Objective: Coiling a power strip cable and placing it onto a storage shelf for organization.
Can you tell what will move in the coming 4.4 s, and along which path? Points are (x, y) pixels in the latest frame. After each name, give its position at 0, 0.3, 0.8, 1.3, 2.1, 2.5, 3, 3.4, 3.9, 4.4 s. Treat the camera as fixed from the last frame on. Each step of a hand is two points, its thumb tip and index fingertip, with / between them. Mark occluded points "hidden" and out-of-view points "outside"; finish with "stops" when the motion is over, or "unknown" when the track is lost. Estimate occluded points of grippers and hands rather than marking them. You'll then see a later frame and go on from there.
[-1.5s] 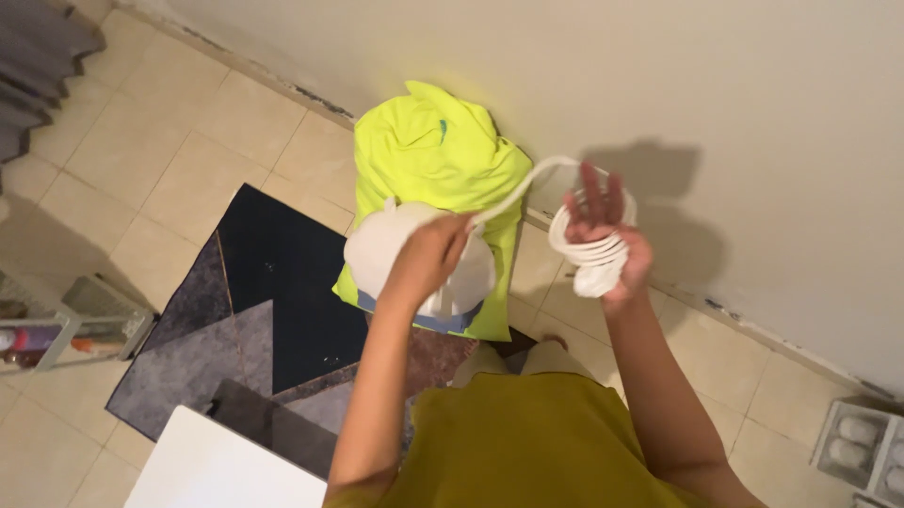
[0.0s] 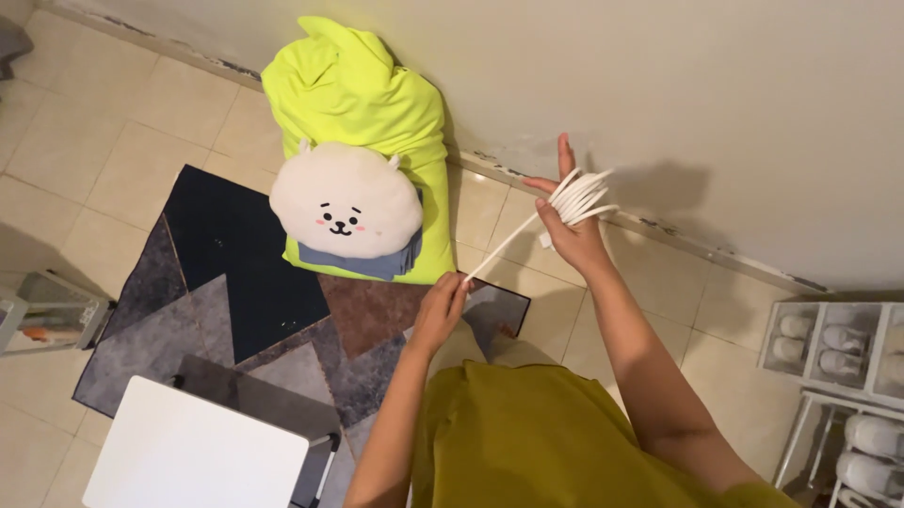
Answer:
white power strip with blue sockets and cable: (569, 206) (548, 243) (493, 299) (511, 292) (567, 310) (697, 337) outside outside outside outside
left hand: (470, 283)/(474, 286) (473, 291)/(482, 289) (479, 259)/(496, 252) (501, 273)/(514, 258) (572, 288)/(584, 267) (713, 316)/(731, 293) outside outside outside outside
right hand: (541, 201)/(556, 151) (523, 255)/(526, 271) (516, 296)/(510, 315) (533, 278)/(527, 287) (605, 330)/(604, 308) (727, 366)/(722, 343) outside/(881, 396) outside/(884, 365) outside outside

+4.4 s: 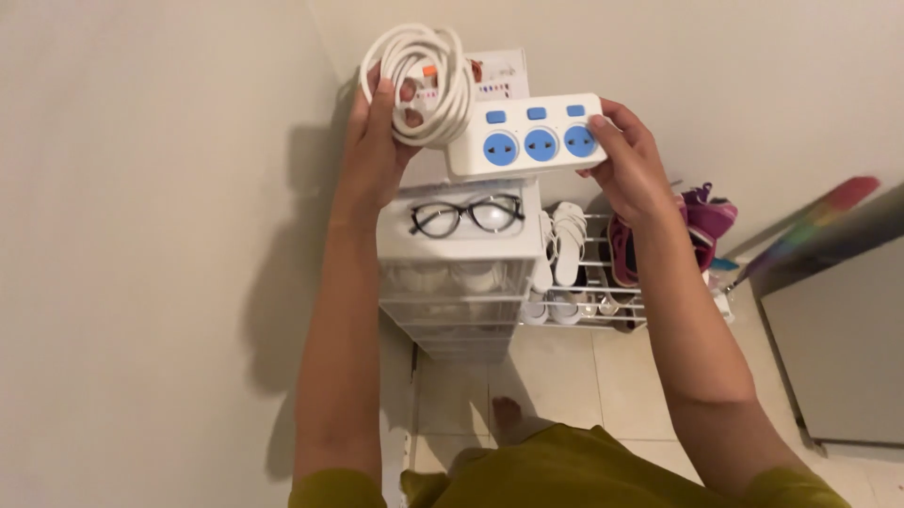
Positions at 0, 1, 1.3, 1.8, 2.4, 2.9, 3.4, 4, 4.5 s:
white power strip with blue sockets and cable: (506, 130) (471, 134) (473, 131) (473, 131) (473, 131) (473, 131) (473, 131) hidden hidden
left hand: (387, 83)/(402, 63) (376, 106)/(369, 113) (340, 72)/(370, 69) (309, 56)/(357, 68) (283, 130)/(296, 118) (389, 238)/(372, 183) (687, 387)/(705, 333) outside outside
right hand: (590, 121)/(583, 112) (552, 105)/(549, 107) (565, 100)/(554, 104) (552, 110)/(542, 106) (554, 126)/(557, 103) (588, 224)/(613, 182) (751, 434)/(804, 405) outside outside

